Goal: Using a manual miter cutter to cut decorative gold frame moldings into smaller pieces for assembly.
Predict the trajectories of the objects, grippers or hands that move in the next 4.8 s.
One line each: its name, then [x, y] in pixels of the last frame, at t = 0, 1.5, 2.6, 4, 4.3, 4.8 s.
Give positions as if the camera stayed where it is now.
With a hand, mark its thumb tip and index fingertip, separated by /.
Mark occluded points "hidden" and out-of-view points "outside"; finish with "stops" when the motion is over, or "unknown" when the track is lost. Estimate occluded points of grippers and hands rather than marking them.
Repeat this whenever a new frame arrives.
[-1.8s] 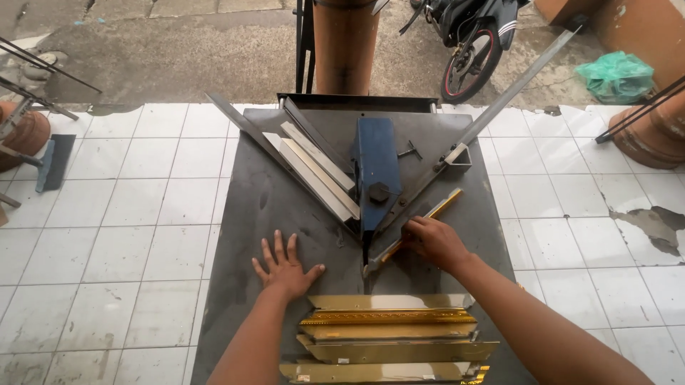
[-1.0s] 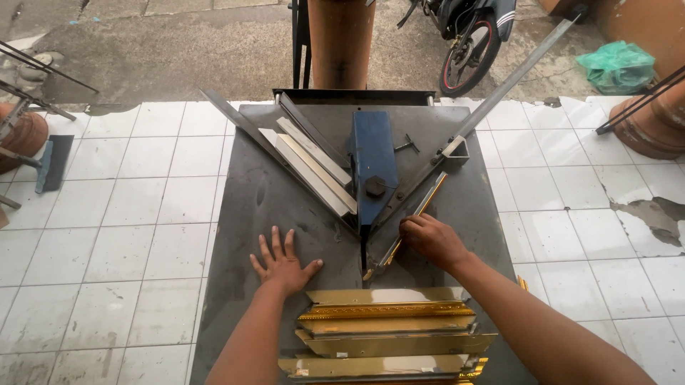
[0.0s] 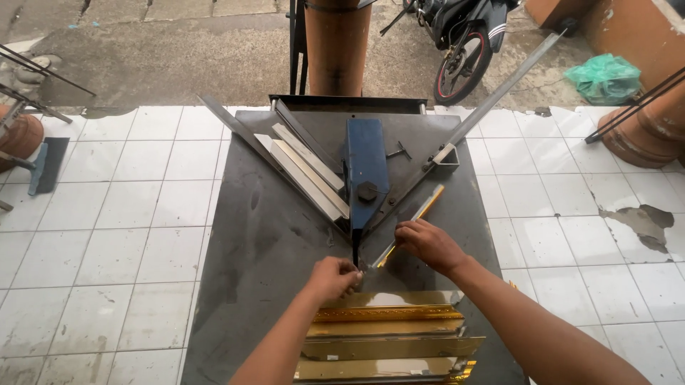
gold frame molding: [409, 227] [399, 219] [399, 220] [397, 195] [397, 185] [399, 219]
small molding offcut: [358, 276] [320, 235] stops
left hand: [359, 277]/[358, 277] [317, 262]/[282, 233] [317, 261]/[281, 233] [319, 234]/[285, 209] [319, 222]/[286, 198] [297, 239]/[292, 238]
right hand: [399, 244]/[396, 236] [387, 234]/[405, 207] [383, 236]/[404, 210] [381, 210]/[402, 191] [381, 198]/[400, 180] [380, 237]/[402, 214]

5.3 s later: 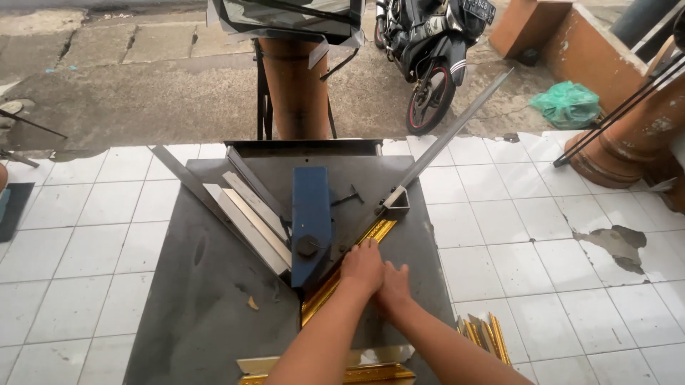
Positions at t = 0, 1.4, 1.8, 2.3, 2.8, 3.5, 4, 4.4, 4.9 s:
right hand: [370, 289]/[367, 282] [372, 197]/[373, 191] [383, 184]/[384, 178] [378, 178]/[378, 173] [371, 190]/[372, 189] [364, 210]/[382, 196] [363, 204]/[379, 198] [363, 205]/[379, 194] [385, 196]/[389, 192]

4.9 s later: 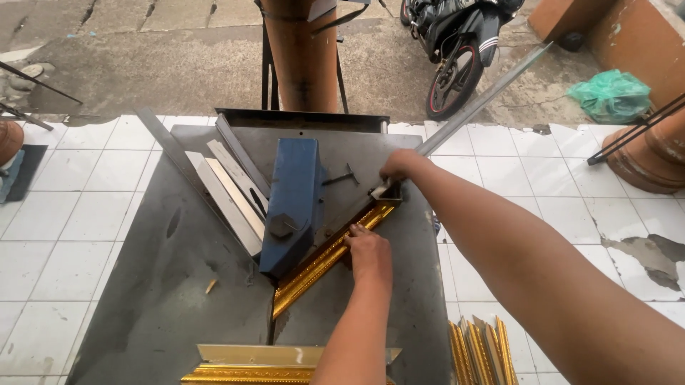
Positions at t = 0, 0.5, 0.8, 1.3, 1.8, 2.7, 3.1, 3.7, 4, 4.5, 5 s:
gold frame molding: [332, 258] [334, 259] [329, 262] [310, 266] [300, 219] [310, 278] [278, 327] outside outside [188, 380] [189, 376]
left hand: [367, 257]/[367, 240] [368, 258]/[368, 242] [373, 280]/[372, 237] [199, 316]/[151, 299] [222, 273]/[169, 252] [180, 317]/[165, 306] [231, 350]/[234, 337] [253, 325]/[260, 303] [266, 337]/[272, 316] [267, 342]/[270, 317] [256, 312]/[242, 295]
right hand: [388, 183]/[393, 179] [386, 177]/[396, 176] [385, 209]/[391, 207] [298, 313]/[310, 276] [316, 262]/[312, 233] [318, 303]/[311, 262] [283, 311]/[283, 298] [218, 313]/[233, 318] [250, 293]/[250, 309] [248, 280]/[262, 280] [253, 292]/[269, 267]

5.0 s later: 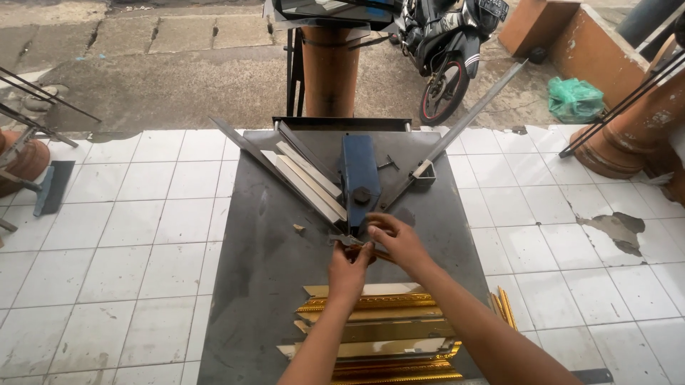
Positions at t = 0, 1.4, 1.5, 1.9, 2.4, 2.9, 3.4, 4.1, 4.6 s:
gold frame molding: [372, 251] [370, 259] [370, 260] [324, 273] [254, 284] [246, 303] stops
gold frame molding: [375, 302] [375, 302] [375, 302] [375, 302] [375, 302] [370, 296] [318, 252] [321, 227] [310, 226]
left hand: [376, 237]/[346, 239] [266, 255]/[246, 260] [270, 252]/[234, 267] [264, 251]/[263, 263] [266, 290]/[246, 285] [278, 306]/[263, 291] [299, 240]/[293, 243] [286, 227]/[261, 211] [322, 239]/[309, 232]
right hand: [367, 228]/[367, 216] [388, 256]/[385, 266] [385, 257]/[382, 269] [373, 277]/[370, 273] [331, 284]/[329, 283] [367, 295]/[364, 289] [366, 274]/[366, 263] [357, 251]/[356, 248] [371, 250]/[372, 250]

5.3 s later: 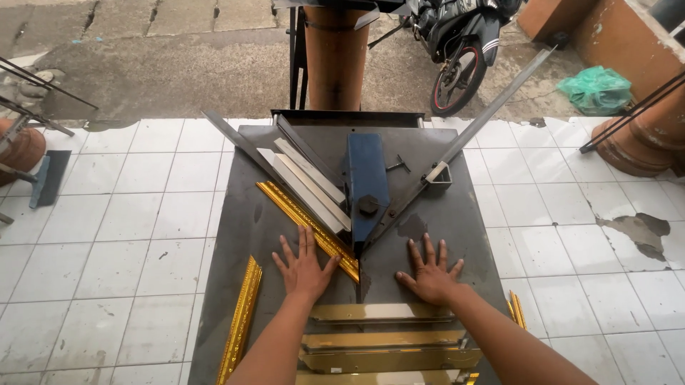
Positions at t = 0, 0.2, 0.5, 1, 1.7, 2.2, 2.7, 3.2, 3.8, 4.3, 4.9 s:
gold frame molding: [310, 230] [310, 230] [311, 231] [312, 215] [310, 224] [311, 231] [311, 232] [313, 203] [311, 222] [310, 229] [311, 231]
left hand: [338, 256]/[308, 226] [339, 256]/[307, 226] [340, 258]/[308, 226] [338, 240]/[309, 212] [338, 252]/[308, 223] [339, 259]/[309, 229] [338, 259]/[310, 229] [339, 227]/[311, 201] [340, 249]/[312, 222] [339, 258]/[312, 229] [339, 257]/[311, 229]
right hand: [397, 273]/[410, 242] [397, 272]/[410, 242] [397, 272]/[410, 241] [397, 256]/[409, 226] [397, 268]/[410, 237] [398, 275]/[410, 242] [399, 274]/[411, 243] [395, 244]/[407, 216] [398, 264]/[410, 233] [399, 272]/[411, 240] [398, 273]/[411, 241]

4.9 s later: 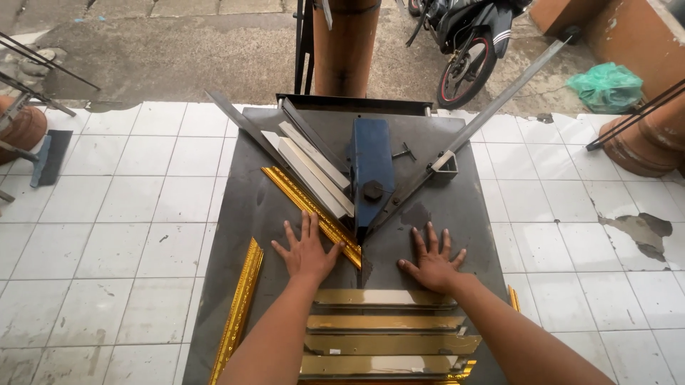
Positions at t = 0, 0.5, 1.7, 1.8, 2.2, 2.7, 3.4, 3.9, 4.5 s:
gold frame molding: [314, 215] [313, 213] [313, 204] [314, 208] [313, 230] [320, 240] [340, 258] [386, 255] [383, 238]
left hand: [340, 242]/[314, 213] [340, 243]/[314, 213] [340, 231]/[314, 202] [341, 236]/[315, 207] [325, 252]/[332, 228] [339, 243]/[348, 242] [378, 249]/[370, 244] [332, 240]/[331, 248] [312, 252]/[309, 226]
right hand: [399, 261]/[413, 230] [399, 261]/[414, 229] [398, 250]/[412, 220] [399, 255]/[412, 223] [378, 304]/[376, 303] [393, 250]/[390, 253] [442, 232]/[427, 242] [427, 216]/[421, 228] [385, 249]/[394, 221]

